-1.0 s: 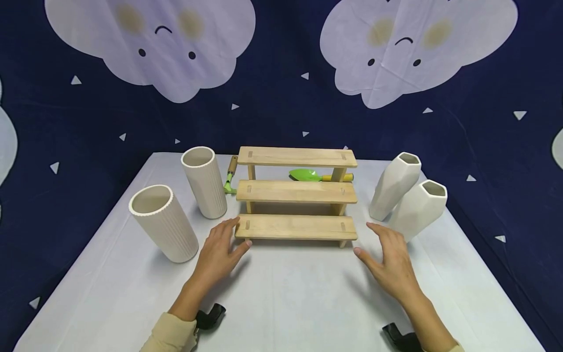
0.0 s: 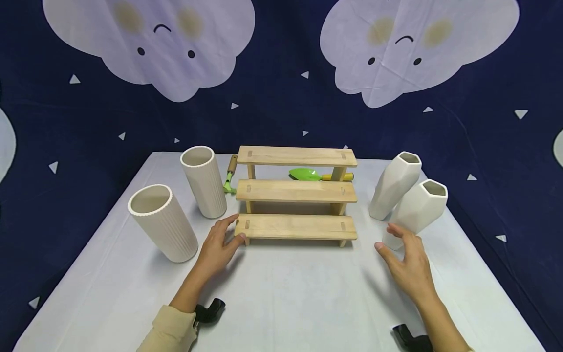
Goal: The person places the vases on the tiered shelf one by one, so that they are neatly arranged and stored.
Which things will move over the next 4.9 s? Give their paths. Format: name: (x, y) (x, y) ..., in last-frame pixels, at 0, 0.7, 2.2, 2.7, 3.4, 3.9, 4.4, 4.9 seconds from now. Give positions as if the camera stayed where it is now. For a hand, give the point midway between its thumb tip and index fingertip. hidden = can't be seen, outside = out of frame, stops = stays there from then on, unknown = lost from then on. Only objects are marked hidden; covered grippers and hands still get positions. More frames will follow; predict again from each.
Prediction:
right hand: (385, 235) (399, 236) (420, 236) (422, 231) (416, 226) (411, 225) stops

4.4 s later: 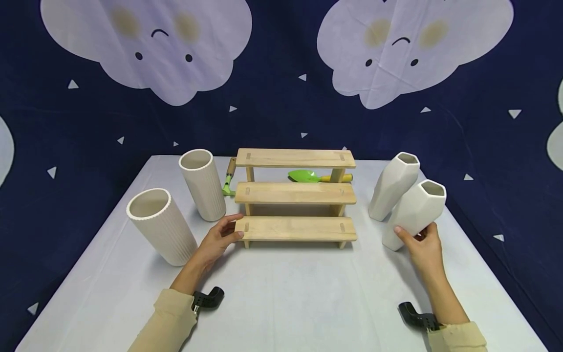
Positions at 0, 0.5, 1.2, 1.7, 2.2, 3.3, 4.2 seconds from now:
white faceted vase: (414, 213) (415, 213) (414, 214) (414, 213) (408, 210) (379, 200) (351, 198)
right hand: (408, 223) (407, 222) (406, 222) (404, 222) (398, 219) (367, 210) (343, 206)

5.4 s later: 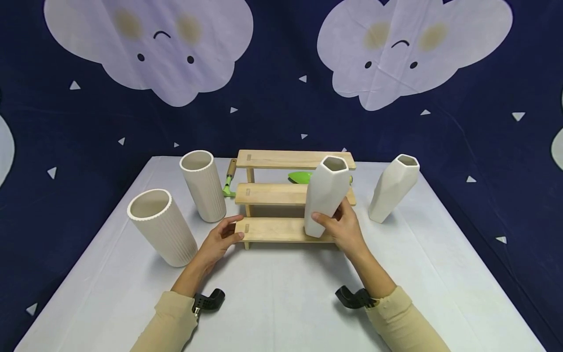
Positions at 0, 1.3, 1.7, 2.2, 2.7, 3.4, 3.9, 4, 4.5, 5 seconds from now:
right hand: (320, 203) (313, 203) (314, 205) (318, 207) (332, 211) (345, 218) (345, 220) (345, 221) stops

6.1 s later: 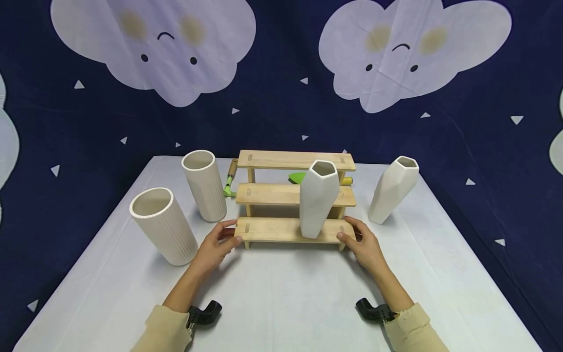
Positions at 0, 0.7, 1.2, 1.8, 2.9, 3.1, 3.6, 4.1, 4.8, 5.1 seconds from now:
left hand: (240, 230) (221, 239) (201, 241) (166, 242) (161, 230) (164, 229) (167, 227) (168, 226) (171, 224) (178, 219)

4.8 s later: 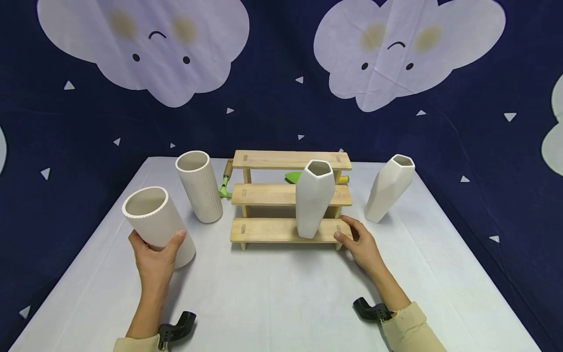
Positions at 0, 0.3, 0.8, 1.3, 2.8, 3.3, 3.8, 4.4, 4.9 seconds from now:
white ribbed cylindrical vase: (159, 227) (165, 221) (189, 208) (221, 202) (264, 199) stops
left hand: (165, 226) (172, 221) (196, 210) (228, 205) (266, 200) (269, 199) (270, 200) (269, 200) (264, 200)

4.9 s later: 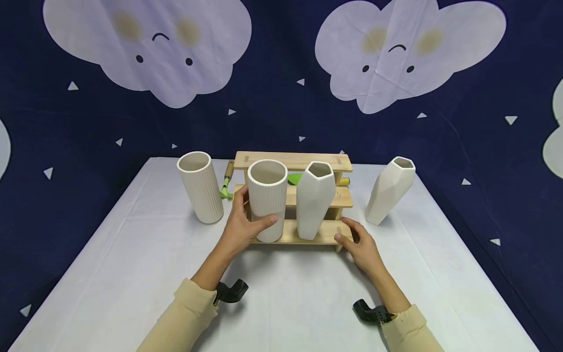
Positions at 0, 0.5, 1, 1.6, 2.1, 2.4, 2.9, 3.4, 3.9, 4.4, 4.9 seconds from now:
left hand: (265, 200) (252, 201) (237, 202) (234, 209) (235, 218) (236, 223) (239, 225) (243, 226) stops

